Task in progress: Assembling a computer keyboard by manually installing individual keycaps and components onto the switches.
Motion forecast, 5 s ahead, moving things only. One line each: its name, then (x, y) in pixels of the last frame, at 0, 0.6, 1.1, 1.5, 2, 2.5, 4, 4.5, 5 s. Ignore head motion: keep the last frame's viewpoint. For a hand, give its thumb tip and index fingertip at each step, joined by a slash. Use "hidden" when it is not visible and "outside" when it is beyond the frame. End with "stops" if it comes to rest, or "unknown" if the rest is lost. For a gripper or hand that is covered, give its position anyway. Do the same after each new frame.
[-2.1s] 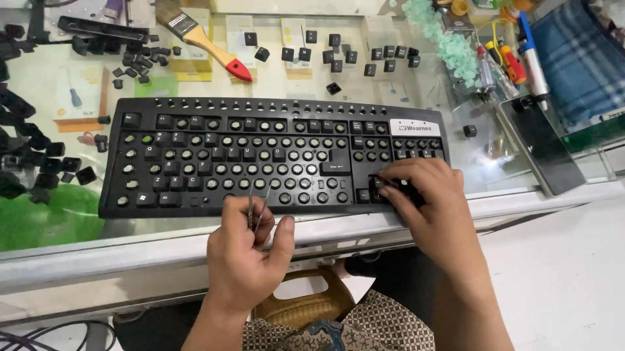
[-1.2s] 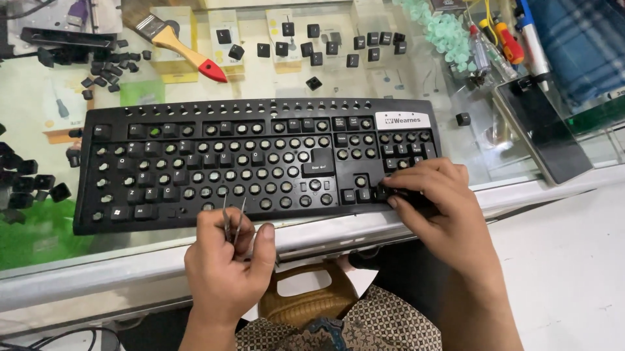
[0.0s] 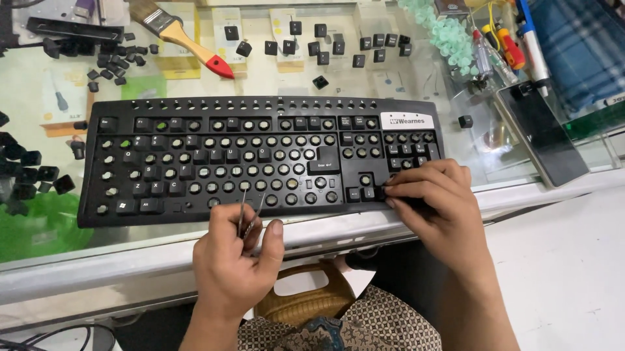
metal tweezers: (248, 218) (250, 217) (243, 214) (245, 213) (266, 207) (380, 256) (217, 69) stops
left hand: (277, 229)/(254, 220) (279, 229)/(253, 220) (273, 223)/(248, 218) (263, 220)/(253, 219) (277, 207)/(266, 228) (386, 230)/(356, 250) (213, 83)/(204, 69) (211, 82)/(200, 73) (210, 76)/(200, 73)
right hand: (389, 201)/(388, 193) (405, 201)/(387, 195) (415, 178)/(389, 196) (414, 80)/(392, 89) (377, 70)/(367, 67) (372, 80)/(362, 72) (372, 78)/(361, 67) (383, 74)/(368, 65) (480, 85)/(475, 81)

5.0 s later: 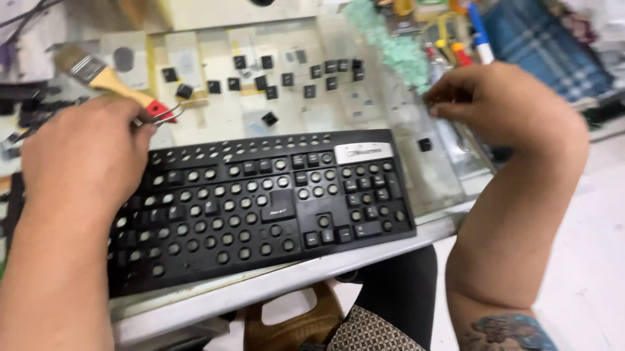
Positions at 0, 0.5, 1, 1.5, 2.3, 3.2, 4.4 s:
metal tweezers: (158, 117) (160, 116) (164, 115) (165, 116) (164, 116) (163, 115) (129, 73)
black keycap: (345, 235) (345, 235) (345, 235) (345, 235) (345, 235) (344, 230) (348, 215)
black keycap: (425, 144) (415, 152) (330, 217) (322, 224) (354, 215) hidden (389, 214)
left hand: (150, 128)/(140, 124) (151, 128)/(143, 120) (153, 125)/(145, 120) (155, 126)/(146, 121) (154, 126)/(146, 121) (152, 125)/(147, 120) (130, 92)/(114, 88)
right hand: (437, 111)/(432, 106) (410, 164)/(410, 133) (333, 232)/(332, 228) (330, 233)/(327, 232) (360, 220)/(356, 213) (347, 244)/(343, 223) (395, 227)/(393, 198)

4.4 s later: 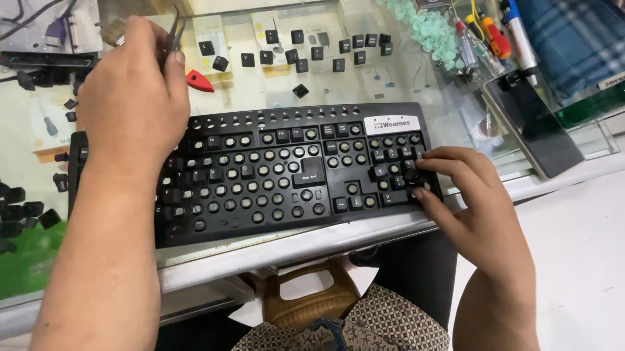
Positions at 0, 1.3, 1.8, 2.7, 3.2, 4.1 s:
black keyboard: (249, 175) (249, 175) (249, 175) (249, 175) (249, 175) (215, 126)
metal tweezers: (172, 39) (317, 213) (301, 216) (308, 225) (305, 224) (336, 145)
black keycap: (377, 174) (377, 174) (377, 174) (421, 135) (451, 136) (451, 136)
black keycap: (414, 178) hidden hidden hidden (472, 141) (472, 141)
left hand: (172, 58)/(158, 53) (315, 223)/(308, 214) (302, 231)/(293, 210) (290, 229)/(295, 224) (293, 231)/(294, 213) (330, 159)/(325, 158)
right hand: (419, 192)/(418, 163) (353, 221)/(349, 195) (426, 178)/(419, 152) (424, 143)/(410, 133) (359, 238)/(349, 192) (384, 116)/(342, 88)

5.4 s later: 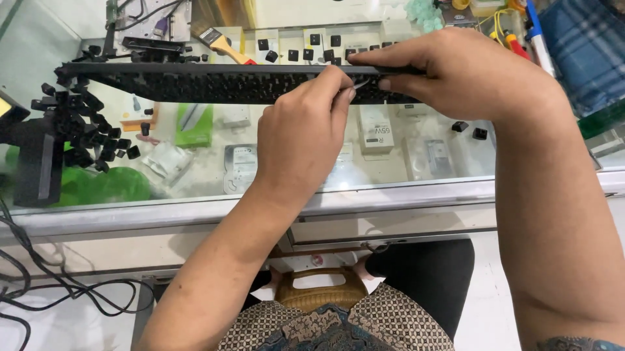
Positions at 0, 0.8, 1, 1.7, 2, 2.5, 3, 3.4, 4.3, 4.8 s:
black keyboard: (262, 84) (262, 74) (260, 83) (283, 122) (287, 133) (280, 140) stops
metal tweezers: (353, 88) hidden hidden (263, 144) (282, 172) (274, 135) (280, 77) (290, 87) stops
black keycap: (352, 147) (352, 147) (352, 147) (352, 147) (352, 147) (345, 125) (321, 108) (303, 106) (305, 116) (307, 115)
left hand: (347, 92)/(343, 97) (353, 84)/(336, 82) (351, 94)/(334, 91) (262, 145)/(243, 150) (283, 181)/(261, 177) (277, 144)/(268, 135) (287, 86)/(280, 83) (291, 94)/(284, 92) stops
right hand: (387, 83)/(355, 58) (372, 81)/(347, 58) (367, 90)/(342, 53) (362, 153)/(343, 110) (395, 140)/(365, 125) (372, 147)/(361, 129) (368, 145)/(359, 137) stops

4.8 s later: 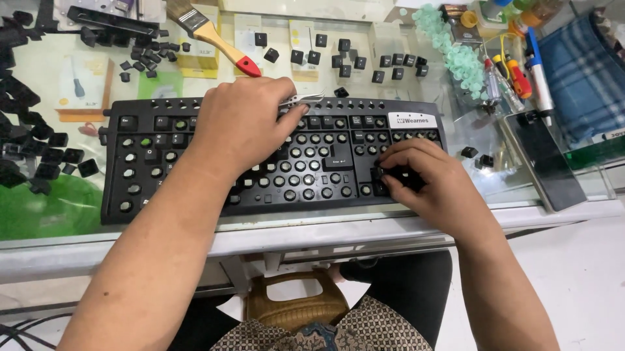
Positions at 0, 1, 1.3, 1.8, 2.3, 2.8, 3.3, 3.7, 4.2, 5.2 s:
left hand: (296, 110)/(289, 104) (302, 106)/(279, 109) (302, 107)/(280, 107) (299, 105)/(276, 105) (297, 106)/(273, 107) (298, 106)/(276, 106) stops
right hand: (385, 177)/(384, 168) (387, 180)/(378, 167) (382, 179)/(376, 169) (387, 178)/(382, 167) (387, 180)/(380, 169) (384, 182)/(379, 168) (387, 180)/(379, 170) (390, 176)/(377, 167) (394, 183)/(375, 172) (387, 184)/(402, 143)

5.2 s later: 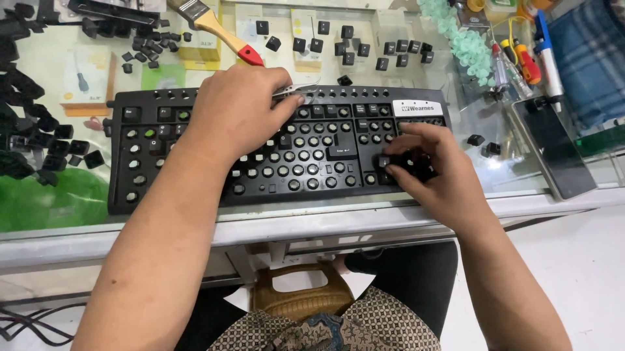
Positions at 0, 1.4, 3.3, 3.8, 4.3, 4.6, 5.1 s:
black keyboard: (279, 147) (279, 147) (271, 61) (271, 56) (271, 50) (268, 58) (290, 144)
metal tweezers: (291, 90) (287, 89) (413, 106) (390, 77) (395, 101) (398, 116) (328, 197)
black keycap: (384, 162) (476, 177) (488, 187) stops
left hand: (299, 98)/(280, 97) (296, 97)/(280, 94) (370, 122)/(404, 100) (369, 74)/(409, 64) (377, 68)/(412, 50) (378, 127)/(412, 100) (338, 202)/(297, 198)
right hand: (390, 171)/(405, 129) (473, 187)/(486, 168) (442, 55)/(413, 37) unknown

